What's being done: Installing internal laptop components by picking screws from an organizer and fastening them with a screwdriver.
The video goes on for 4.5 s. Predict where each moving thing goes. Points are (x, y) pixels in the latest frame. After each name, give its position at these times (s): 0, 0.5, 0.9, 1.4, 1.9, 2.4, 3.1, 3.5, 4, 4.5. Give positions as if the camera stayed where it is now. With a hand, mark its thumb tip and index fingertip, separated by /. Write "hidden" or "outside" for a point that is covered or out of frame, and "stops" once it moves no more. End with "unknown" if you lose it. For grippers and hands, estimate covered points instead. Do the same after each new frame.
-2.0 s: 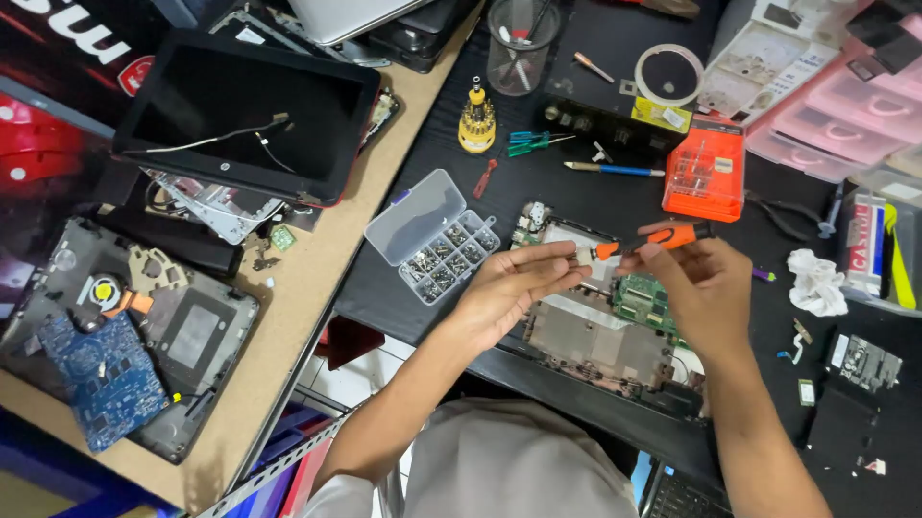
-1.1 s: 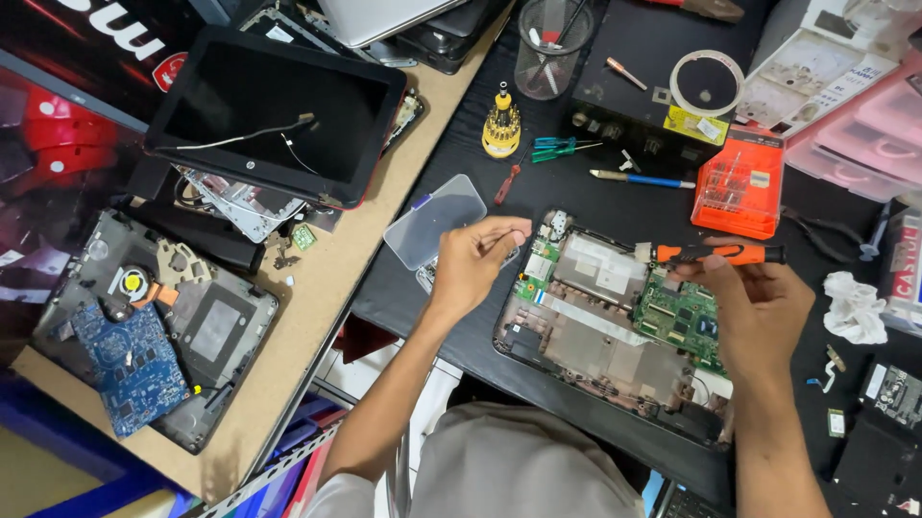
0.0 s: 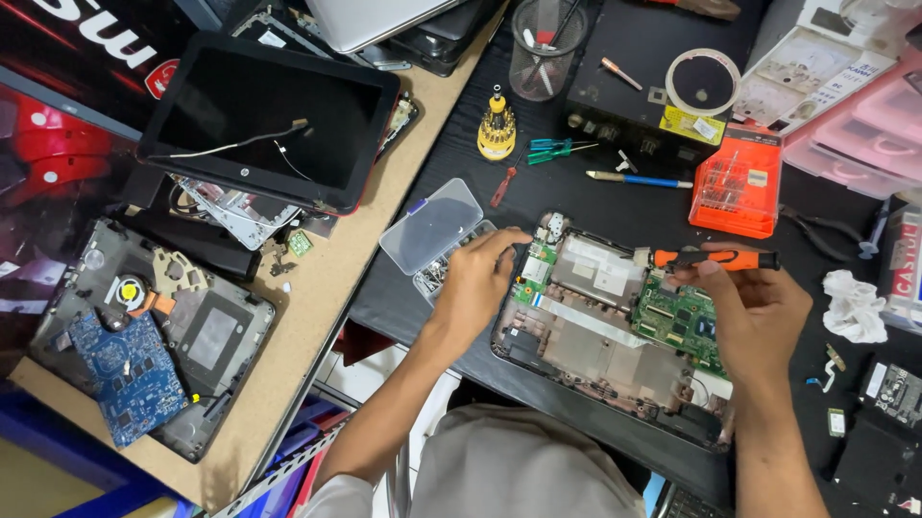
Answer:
orange and black screwdriver: (702, 259) (681, 266) (681, 267) (686, 268) (681, 271) (724, 272) (728, 305) (719, 307) (713, 311) (742, 317)
clear plastic screw organizer box: (438, 240) (438, 240) (438, 240) (438, 240) (467, 237) (585, 235) (666, 226) stops
left hand: (506, 256)/(529, 235) (496, 262)/(533, 244) (486, 263)/(534, 251) (504, 259)/(533, 254) (478, 285)/(486, 274) (565, 285)/(565, 287) (627, 284)/(626, 284) (625, 285)/(623, 283) stops
right hand: (703, 260)/(700, 250) (688, 269)/(685, 258) (683, 271)/(682, 261) (689, 271)/(690, 259) (687, 276)/(683, 267) (749, 272)/(734, 264) (691, 300)/(732, 294) (698, 306)/(721, 298) (690, 310)/(707, 300) (728, 321)/(728, 310)

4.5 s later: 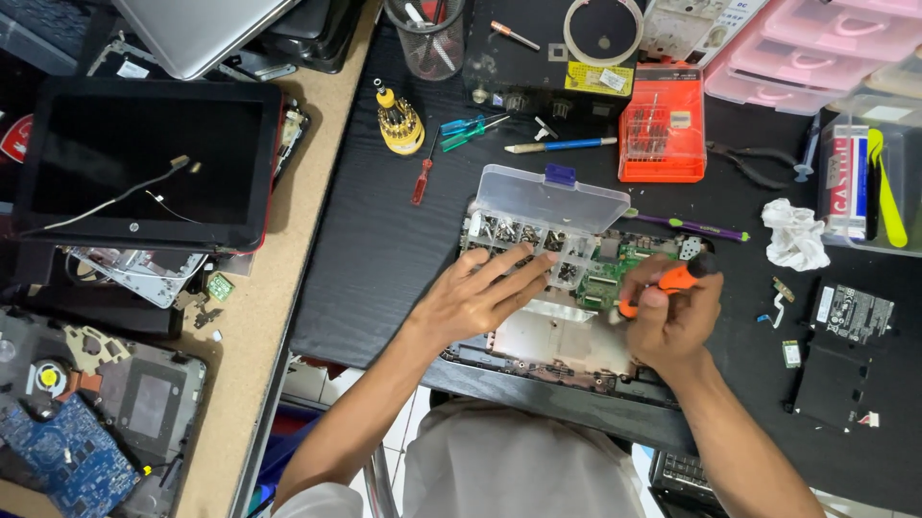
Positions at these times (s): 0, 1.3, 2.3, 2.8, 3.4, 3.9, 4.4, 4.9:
orange and black screwdriver: (666, 285) (610, 289) (608, 287) (626, 278) (514, 240) (452, 231) (465, 221) (505, 218)
clear plastic screw organizer box: (543, 227) (526, 227) (522, 229) (508, 236) (307, 308) (270, 316) (261, 327) (262, 336)
left hand: (542, 281)/(544, 278) (535, 274)/(544, 273) (537, 280)/(544, 274) (533, 279)/(534, 278) (422, 315)/(428, 303) (381, 316)/(390, 303) (373, 316)/(375, 306) (415, 275)/(399, 262)
right hand: (652, 293)/(653, 279) (589, 291)/(602, 276) (585, 290)/(603, 275) (608, 287)/(622, 272) (511, 230)/(522, 233) (448, 220)/(456, 223) (457, 207)/(468, 215) (502, 200)/(508, 212)

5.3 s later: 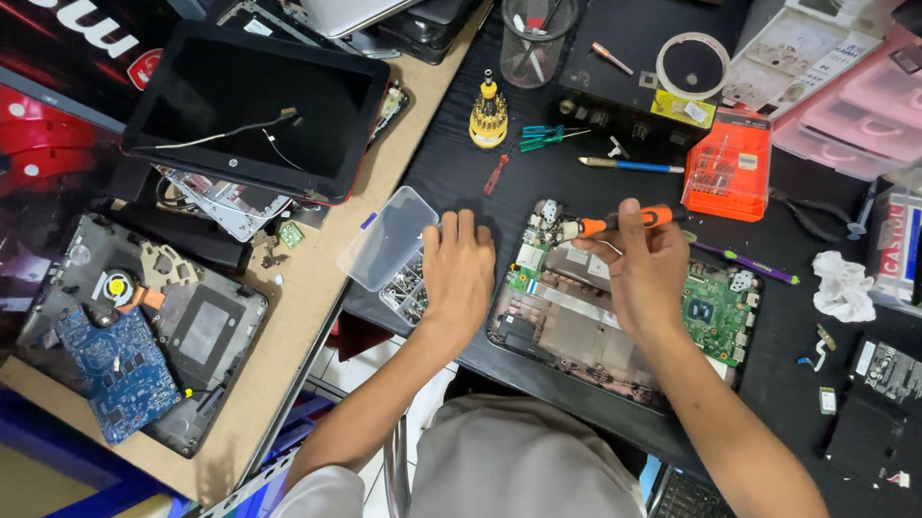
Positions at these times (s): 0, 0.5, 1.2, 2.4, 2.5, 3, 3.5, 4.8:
orange and black screwdriver: (617, 222) (626, 230) (619, 234) (615, 239) (615, 239) (614, 242) (604, 247) (628, 240)
left hand: (479, 243)/(478, 241) (481, 235)/(487, 238) (472, 247)/(469, 250) (545, 263)/(545, 254) (545, 262)/(545, 252) (544, 257)/(547, 251) (575, 278)/(570, 236) (459, 260)/(472, 254)
right hand: (629, 203)/(623, 220) (643, 210)/(629, 226) (639, 215)/(621, 230) (631, 222)/(619, 241) (629, 221)/(616, 243) (627, 222)/(622, 248) (617, 227)/(615, 251) (625, 221)/(630, 240)

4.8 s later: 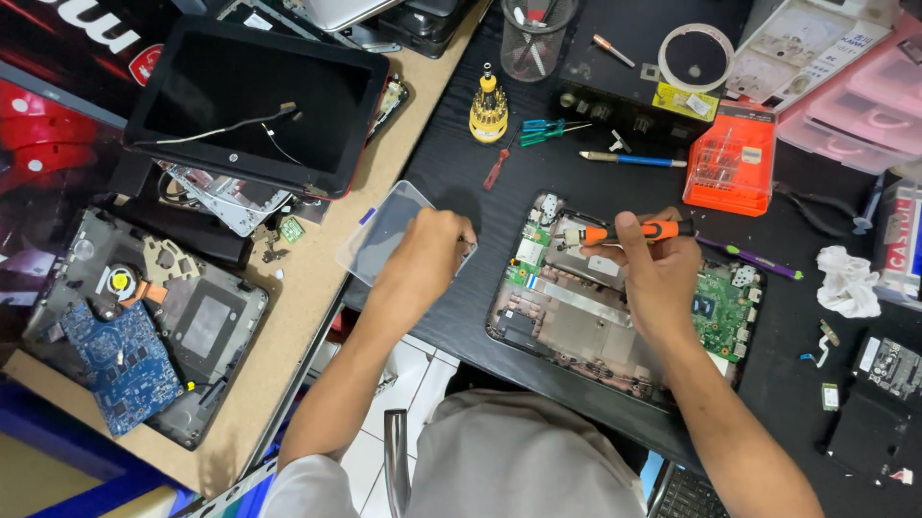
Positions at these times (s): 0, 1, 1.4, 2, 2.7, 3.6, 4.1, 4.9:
orange and black screwdriver: (627, 232) (630, 229) (625, 237) (626, 230) (599, 244) (606, 232) (621, 241) (613, 284)
clear plastic screw organizer box: (395, 242) (395, 242) (395, 242) (395, 242) (395, 242) (390, 242) (418, 245) (570, 224)
left hand: (458, 252)/(471, 247) (547, 267)/(545, 233) (571, 255)/(571, 250) (493, 231)/(497, 225) (467, 243)/(468, 242) (445, 272)/(426, 253) (461, 300)/(443, 281) (549, 284)/(532, 298)
right hand: (624, 213)/(630, 232) (638, 210)/(634, 232) (631, 215)/(633, 237) (633, 213)/(630, 237) (617, 232)/(607, 212) (632, 219)/(637, 215) (647, 225)/(657, 213) (592, 297)/(584, 283)

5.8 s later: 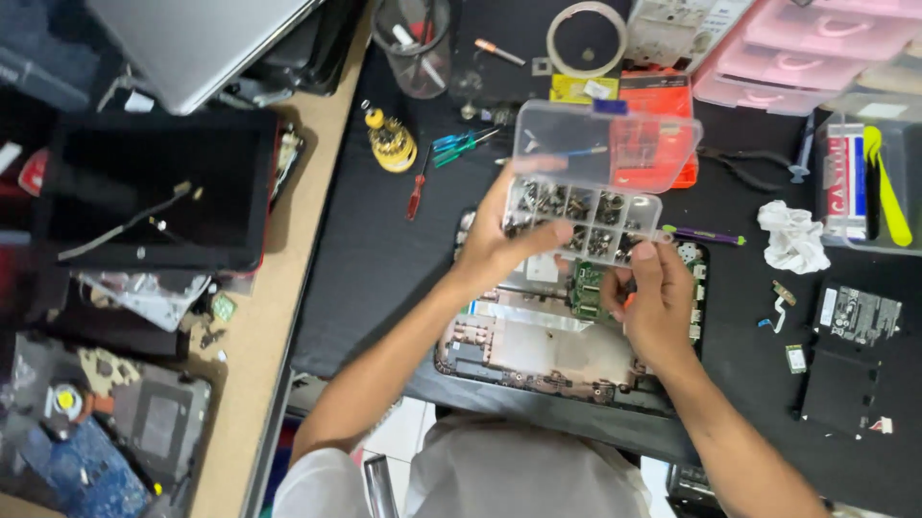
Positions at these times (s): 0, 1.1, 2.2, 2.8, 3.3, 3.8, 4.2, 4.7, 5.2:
orange and black screwdriver: (631, 299) (621, 298) (613, 302) (610, 303) (676, 239) (732, 250) (717, 262) (673, 280) (637, 288)
clear plastic screw organizer box: (594, 194) (576, 210) (562, 214) (558, 222) (551, 214) (562, 221) (565, 224) (569, 227) (575, 231)
left hand: (561, 213)/(527, 141) (567, 257)/(543, 186) (476, 203)/(512, 193) (466, 209)/(499, 194) (469, 199)/(469, 180) (480, 204)/(481, 186) (483, 204)/(482, 187) (494, 207)/(493, 191) (508, 210)/(539, 231)
right hand: (649, 247)/(621, 280) (634, 250)/(609, 276) (626, 251)/(599, 282) (620, 259)/(595, 275) (696, 233)/(697, 206) (726, 256)/(767, 256) (712, 269)/(754, 277) (660, 282)/(745, 320) (648, 303)/(627, 270)

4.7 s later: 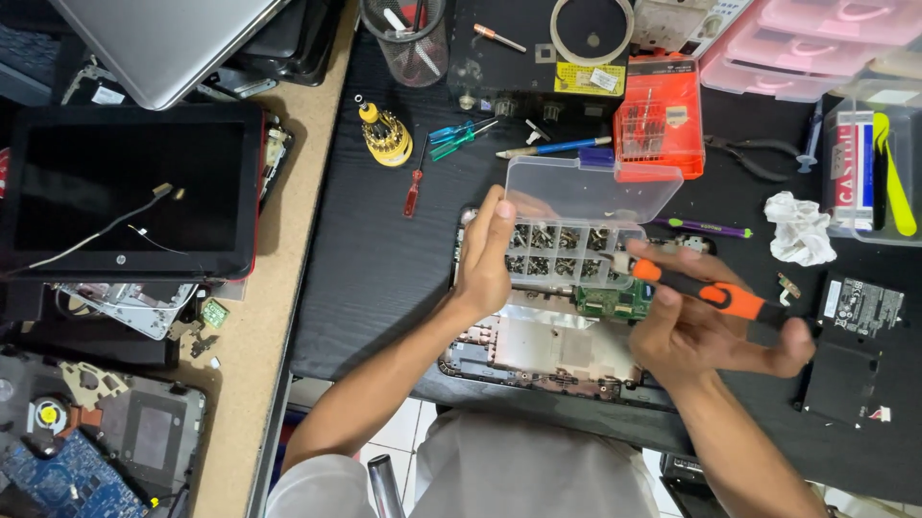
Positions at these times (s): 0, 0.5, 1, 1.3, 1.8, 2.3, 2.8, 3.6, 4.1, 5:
orange and black screwdriver: (694, 288) (650, 291) (638, 295) (636, 295) (656, 282) (524, 255) (417, 257) (439, 260) (434, 267) (482, 255)
clear plastic screw organizer box: (579, 227) (589, 236) (592, 238) (592, 237) (587, 236) (452, 271) (357, 298) (361, 308) stops
left hand: (501, 209)/(496, 187) (518, 214)/(549, 233) (528, 203)/(548, 233) (520, 216)/(537, 242) (511, 215)/(509, 193) (381, 280)/(421, 273) (308, 333)/(346, 317) (406, 323)/(378, 304) (403, 312)/(396, 311) (418, 315)/(407, 321)
right hand: (677, 287)/(775, 334) (662, 306)/(640, 273) (652, 312)/(657, 257) (631, 293)/(689, 257) (640, 279)/(726, 312) (514, 265)/(598, 226) (411, 268)/(455, 210) (427, 273)/(475, 212) (423, 279)/(472, 216) (477, 264)/(545, 207)

